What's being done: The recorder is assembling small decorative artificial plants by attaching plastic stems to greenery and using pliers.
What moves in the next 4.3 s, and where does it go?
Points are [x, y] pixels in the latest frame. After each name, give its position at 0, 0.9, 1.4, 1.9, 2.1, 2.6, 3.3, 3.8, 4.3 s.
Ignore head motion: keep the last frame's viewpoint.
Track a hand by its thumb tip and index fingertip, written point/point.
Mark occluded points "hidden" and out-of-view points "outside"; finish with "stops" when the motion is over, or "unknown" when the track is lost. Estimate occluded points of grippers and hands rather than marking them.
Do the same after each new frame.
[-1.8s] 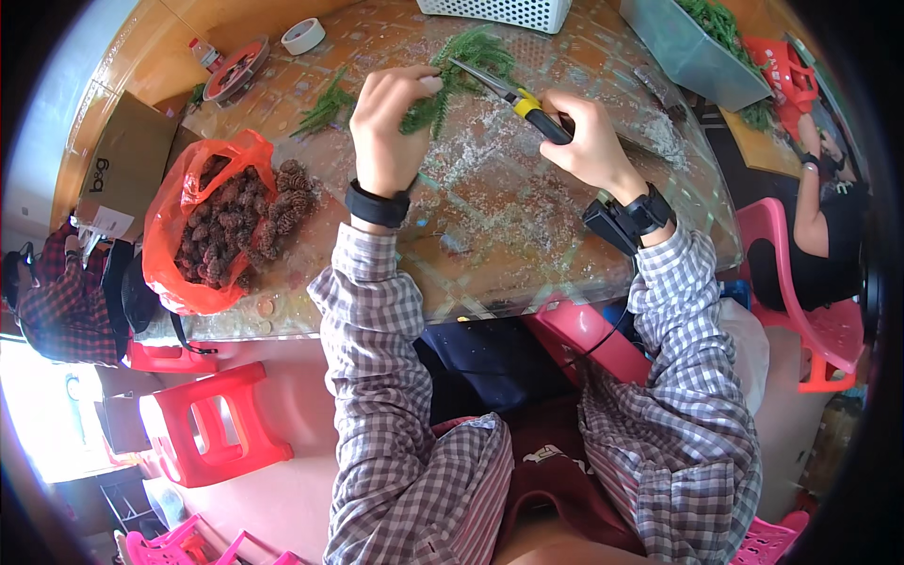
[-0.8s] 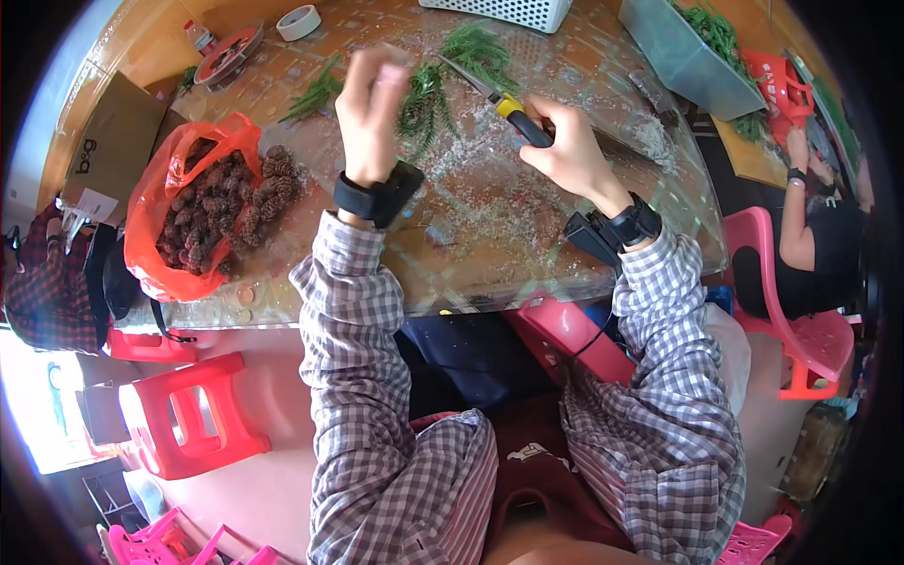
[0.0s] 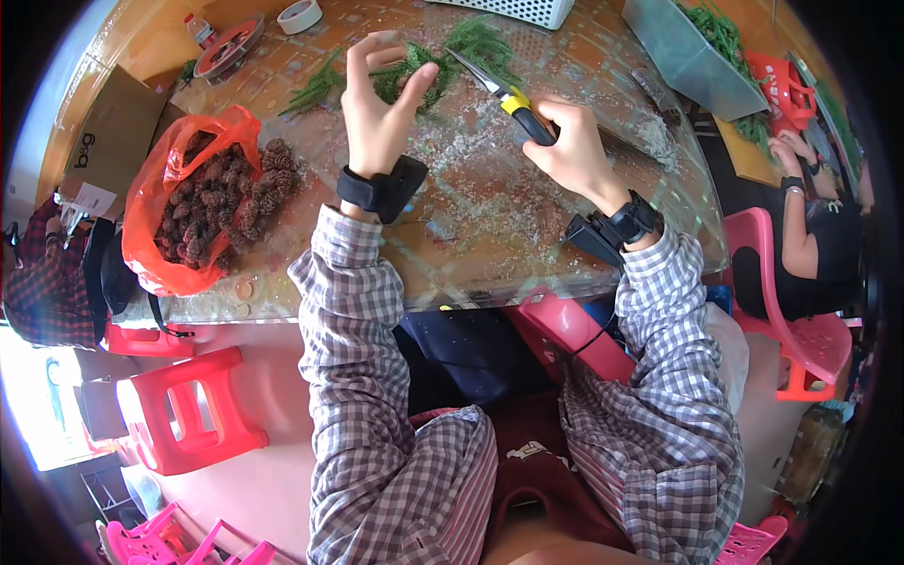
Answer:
yellow and black pliers: [511, 100] [507, 114] [519, 100] [509, 119] [505, 111] [508, 127] [499, 114] stops
green artificial pine bunch: [415, 78] [410, 126] [417, 82] [416, 110] [435, 88] [414, 118] [407, 109] [394, 107] [401, 111]
left hand: [431, 63]/[402, 35] [405, 85]/[429, 53] [446, 78]/[403, 29] [426, 91]/[428, 43] [438, 84]/[399, 26] [425, 99]/[415, 37] [412, 95]/[393, 51] [397, 91]/[384, 46] [403, 90]/[393, 45]
right hand: [533, 141]/[543, 129] [529, 147]/[517, 117] [538, 142]/[529, 114] [532, 154]/[518, 128] [530, 155]/[519, 133] [527, 164]/[510, 145] [524, 153]/[530, 131] [528, 157]/[518, 126] [530, 156]/[525, 133]

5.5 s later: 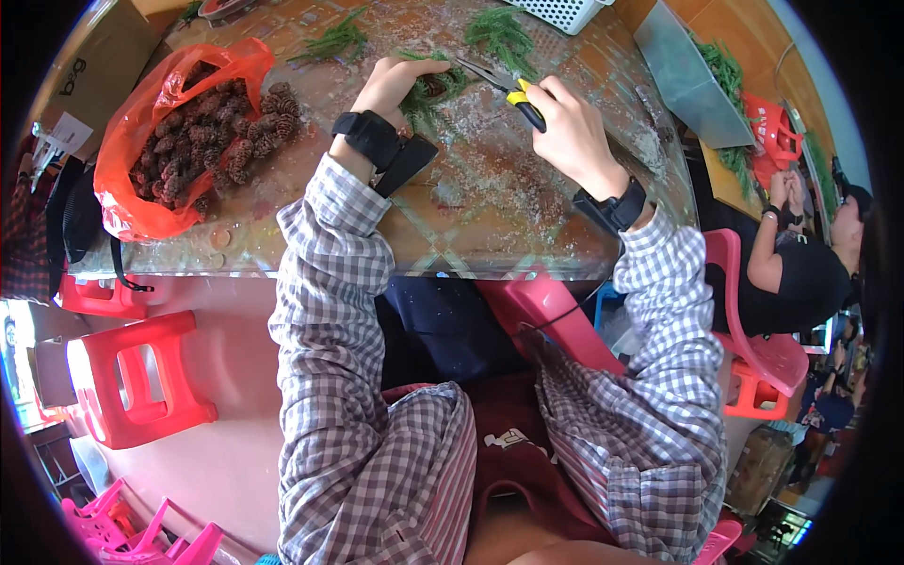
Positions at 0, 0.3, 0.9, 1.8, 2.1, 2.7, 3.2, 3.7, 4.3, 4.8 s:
yellow and black pliers: [517, 93] [533, 86] [588, 85] [589, 101] [594, 112] outside outside [592, 146] [586, 155] [592, 171]
green artificial pine bunch: [429, 92] [454, 91] [489, 72] [486, 84] [488, 95] hidden hidden hidden hidden hidden
left hand: [440, 59]/[447, 61] [454, 65]/[461, 74] [491, 72]/[481, 34] [490, 81]/[492, 44] [495, 92]/[497, 53] [420, 33]/[413, 19] [421, 37]/[431, 45] [423, 35]/[430, 42] [430, 37]/[437, 36] [435, 40]/[439, 37]
right hand: [539, 119]/[534, 97] [572, 104]/[557, 85] [615, 130]/[606, 92] [618, 142]/[605, 102] [622, 147]/[608, 114] outside [623, 18]/[620, 1] [612, 175]/[620, 158] [609, 190]/[609, 168] [616, 192]/[614, 174]

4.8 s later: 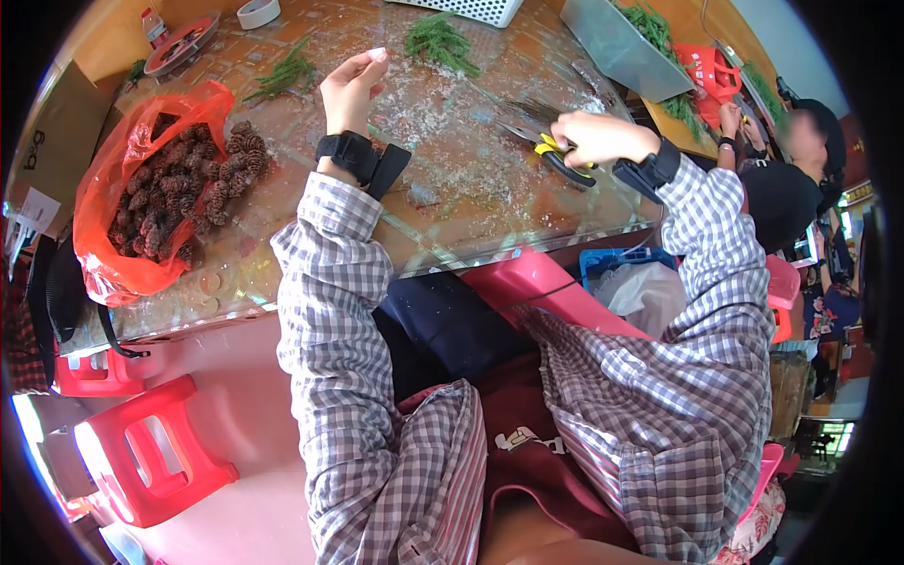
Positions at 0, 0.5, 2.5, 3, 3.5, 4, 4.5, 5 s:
right hand: [575, 161]/[569, 145] [496, 95]/[495, 90] [486, 93]/[493, 83] [484, 78]/[481, 67] [471, 57]/[472, 56] [492, 83]/[489, 77] [501, 79]/[484, 68] [499, 85]/[467, 75]

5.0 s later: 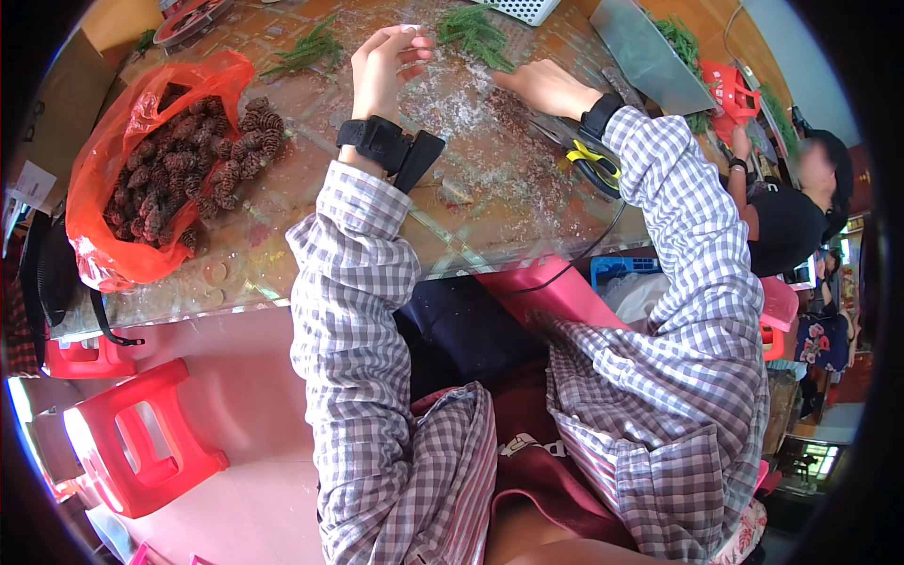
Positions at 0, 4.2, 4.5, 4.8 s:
right hand: [531, 84]/[498, 70] [541, 72]/[524, 60] stops

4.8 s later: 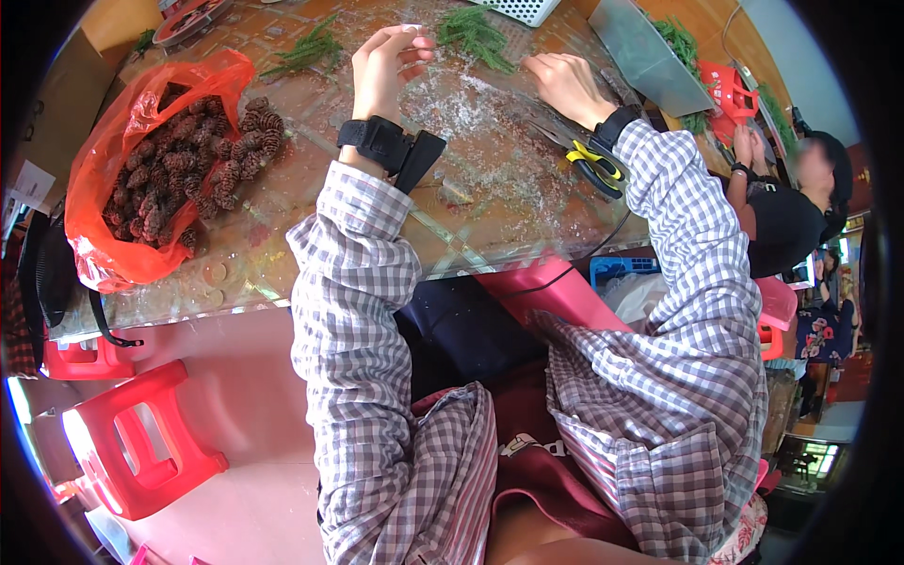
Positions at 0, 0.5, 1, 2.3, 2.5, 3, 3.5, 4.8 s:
green artificial pine sprig: hidden hidden hidden hidden hidden [460, 28] outside [499, 51]
thin wire stem: [520, 68] [507, 59] [475, 51] [466, 72] hidden hidden hidden [569, 56]
left hand: [406, 31]/[419, 31] [431, 44]/[434, 43] [442, 38]/[455, 40] [452, 51]/[457, 59] [438, 45]/[443, 54] [418, 41]/[423, 43] [413, 41]/[421, 41] [467, 73]/[465, 57]
right hand: [542, 74]/[528, 62] [518, 59]/[512, 52] [492, 53]/[484, 45] [478, 78]/[478, 74] [474, 51]/[478, 54] [462, 22]/[468, 24] outside [566, 68]/[539, 65]

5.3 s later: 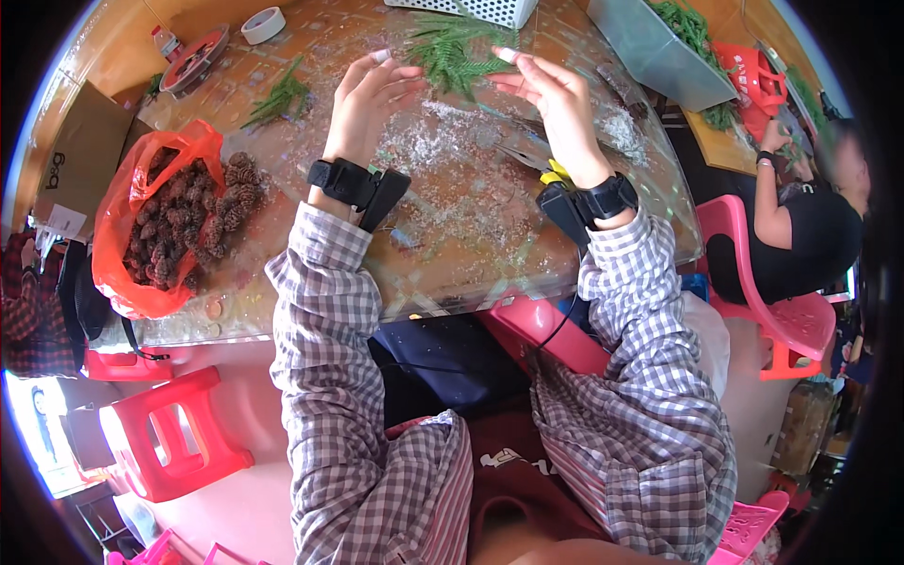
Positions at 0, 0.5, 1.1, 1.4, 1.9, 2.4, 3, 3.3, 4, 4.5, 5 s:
small brown pine cone: hidden hidden hidden [213, 209] [230, 115] [345, 106] [407, 89] [448, 95] [467, 96] stops
left hand: [384, 66]/[392, 59] [300, 119]/[295, 113] [223, 234]/[208, 200] [231, 226]/[213, 193] [249, 134]/[235, 103] [358, 105]/[343, 86] [414, 99]/[396, 69] [455, 106]/[442, 76] [474, 113]/[459, 86] [471, 109]/[459, 89] [466, 106]/[458, 93]

